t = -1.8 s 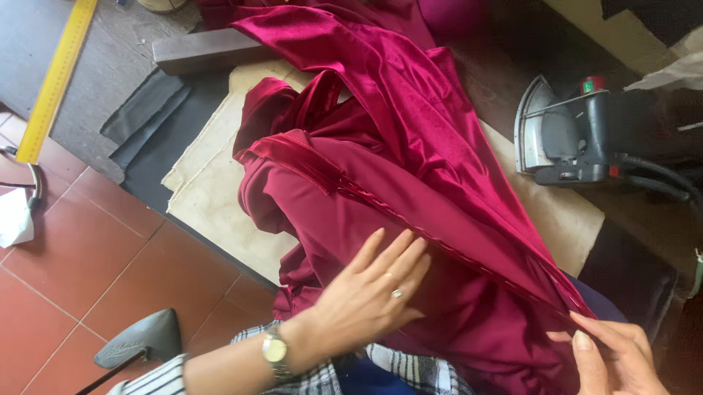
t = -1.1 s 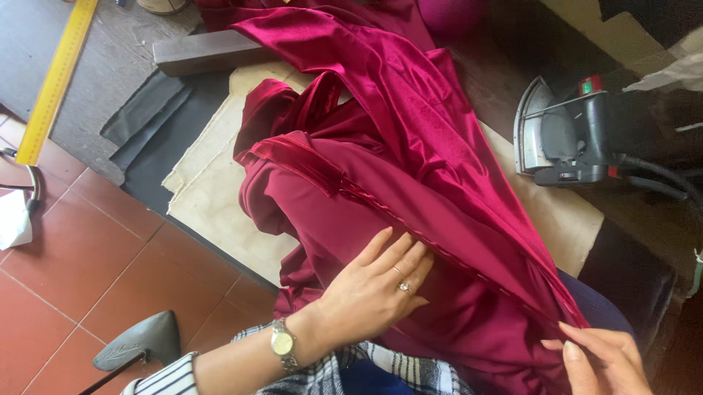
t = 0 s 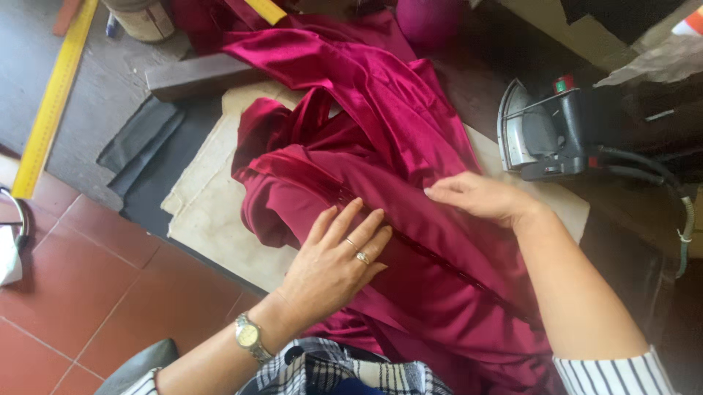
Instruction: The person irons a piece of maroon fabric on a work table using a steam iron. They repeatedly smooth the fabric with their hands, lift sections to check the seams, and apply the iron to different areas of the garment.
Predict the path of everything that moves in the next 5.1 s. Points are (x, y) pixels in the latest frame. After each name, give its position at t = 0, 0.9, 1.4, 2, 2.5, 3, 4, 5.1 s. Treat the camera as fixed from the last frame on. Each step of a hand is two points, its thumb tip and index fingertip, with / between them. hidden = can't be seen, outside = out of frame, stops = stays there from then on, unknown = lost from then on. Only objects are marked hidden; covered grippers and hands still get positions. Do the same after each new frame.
maroon velvet garment: (379, 201) (366, 187) (389, 194) (388, 198) (385, 195) (386, 192) (379, 177) (374, 176)
left hand: (386, 272)/(390, 235) (377, 265)/(382, 227) (391, 265)/(409, 230) (389, 265)/(409, 232) (388, 265)/(409, 232) (391, 270)/(410, 235) (269, 156)/(282, 177) (269, 168)/(273, 161)
right hand: (428, 195)/(430, 211) (476, 211)/(467, 200) (508, 221)/(511, 227) (590, 278)/(588, 261) (513, 258)/(516, 267) (516, 253)/(518, 246) (363, 234)/(377, 181) (358, 237)/(366, 185)

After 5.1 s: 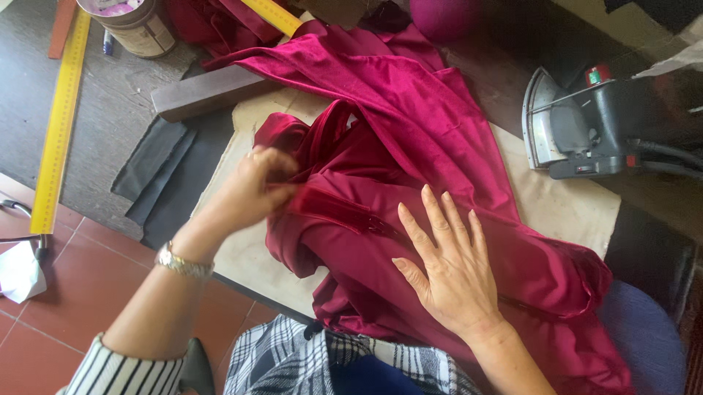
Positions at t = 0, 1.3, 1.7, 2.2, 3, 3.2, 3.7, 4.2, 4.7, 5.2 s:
left hand: (292, 192)/(296, 184) (300, 197)/(294, 206) (279, 178)/(266, 188) (291, 198)/(278, 198) (300, 205)/(286, 166) (298, 208)/(303, 195) (312, 251)/(331, 214) (318, 199)/(307, 189) (312, 194)/(293, 198) (337, 175)/(336, 169)
right hand: (395, 267)/(400, 212) (397, 267)/(406, 212) (401, 268)/(399, 229) (405, 265)/(394, 240) (405, 264)/(395, 239) (404, 266)/(393, 239) (404, 263)/(395, 237) (406, 263)/(398, 237) (441, 269)/(435, 256) (435, 265)/(428, 257)

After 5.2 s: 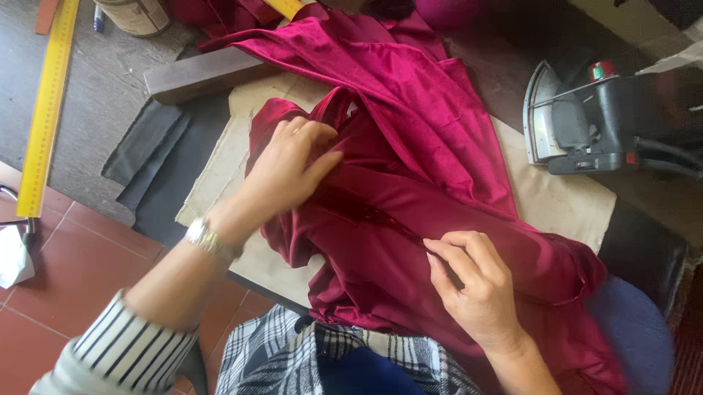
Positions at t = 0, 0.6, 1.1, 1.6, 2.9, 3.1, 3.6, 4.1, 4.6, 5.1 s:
left hand: (338, 162)/(337, 156) (338, 154)/(324, 158) (373, 293)/(390, 286) (409, 318)/(408, 315) (442, 339)/(430, 343) (329, 277)/(346, 273) (306, 257)/(323, 249) (366, 286)/(364, 264) (418, 285)/(428, 276) (466, 250)/(464, 253)
right hand: (434, 256)/(428, 247) (442, 260)/(443, 250) (442, 266)/(443, 252) (461, 256)/(451, 248) (522, 274)/(520, 272) (476, 311)/(483, 309) (523, 315)/(527, 318) (531, 290)/(531, 291) (526, 260)/(521, 249) (526, 245)/(515, 231)

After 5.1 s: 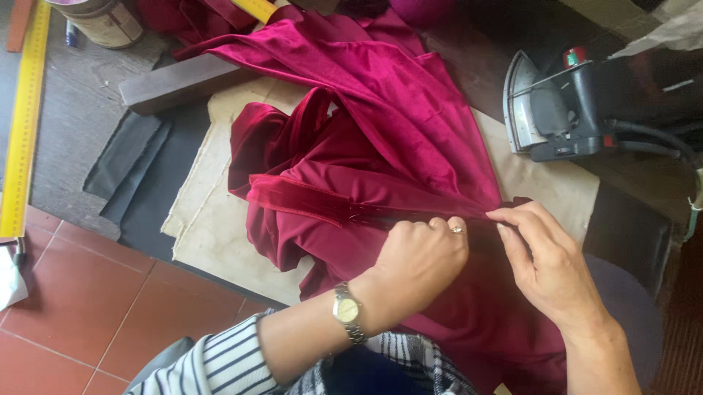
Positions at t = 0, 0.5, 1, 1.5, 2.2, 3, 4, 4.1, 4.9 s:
left hand: (447, 242)/(446, 245) (452, 310)/(466, 267) (337, 243)/(348, 241) (413, 275)/(428, 242) (408, 253)/(431, 230) (405, 218)/(425, 219) (424, 285)/(442, 263) (433, 290)/(453, 264) (447, 296)/(469, 271)
right hand: (502, 233)/(490, 220) (490, 241)/(479, 223) (460, 276)/(451, 257) (473, 277)/(463, 260) (593, 213)/(585, 196) (523, 283)/(528, 267) (537, 351)/(524, 306) (515, 315)/(503, 284) (451, 194)/(455, 198)

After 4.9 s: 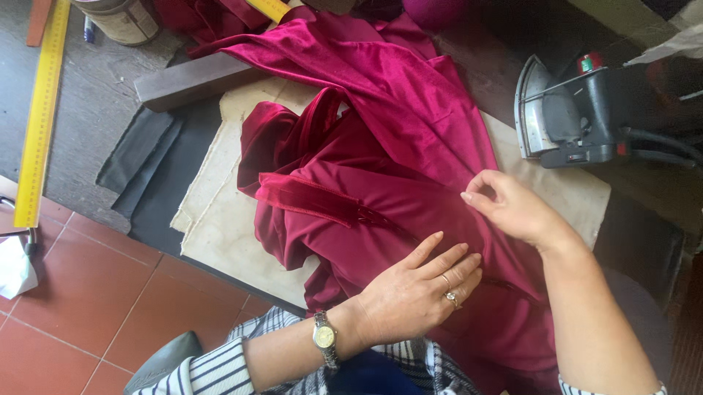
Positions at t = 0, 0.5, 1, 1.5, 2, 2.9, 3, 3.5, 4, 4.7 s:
left hand: (460, 301)/(482, 277) (361, 256)/(374, 250) (283, 175)/(277, 190) (288, 182)/(278, 193) (277, 199)/(314, 194) (327, 247)/(341, 204) (337, 258)/(348, 207) (364, 265)/(357, 234) (373, 270)/(388, 218) (375, 270)/(389, 217)
right hand: (464, 199)/(469, 202) (417, 265)/(398, 217) (406, 272)/(390, 224) (404, 271)/(388, 224) (403, 272)/(387, 225) (405, 272)/(388, 225) (407, 273)/(390, 226) (421, 279)/(406, 232) (477, 241)/(469, 230) (497, 241)/(505, 238)

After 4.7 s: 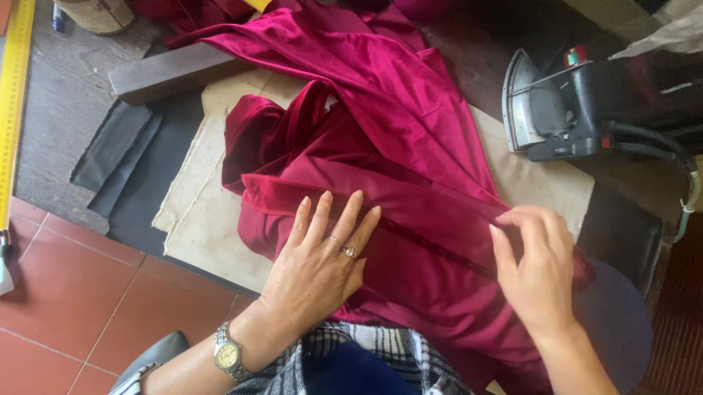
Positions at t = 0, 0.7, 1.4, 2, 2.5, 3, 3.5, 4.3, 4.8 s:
maroon velvet garment: (386, 191) (384, 191) (384, 190) (384, 191) (387, 192) (396, 175) (386, 181) (364, 189) (359, 188)
steam iron: (552, 110) (552, 110) (552, 110) (552, 110) (552, 110) (552, 110) (552, 111) (471, 266) (422, 267)
left hand: (367, 268)/(381, 215) (364, 269)/(392, 222) (363, 274)/(395, 224) (363, 276)/(395, 224) (364, 277)/(402, 225) (365, 282)/(406, 224) (379, 282)/(411, 226) (302, 240)/(328, 213) (316, 184)/(302, 168)
right hand: (489, 237)/(497, 234) (497, 264)/(475, 256) (467, 262)/(455, 227) (497, 219)/(500, 218) (486, 296)/(482, 279) (592, 104)/(602, 104) (576, 64)/(570, 99) (529, 239)/(526, 221) (460, 278)/(476, 257)

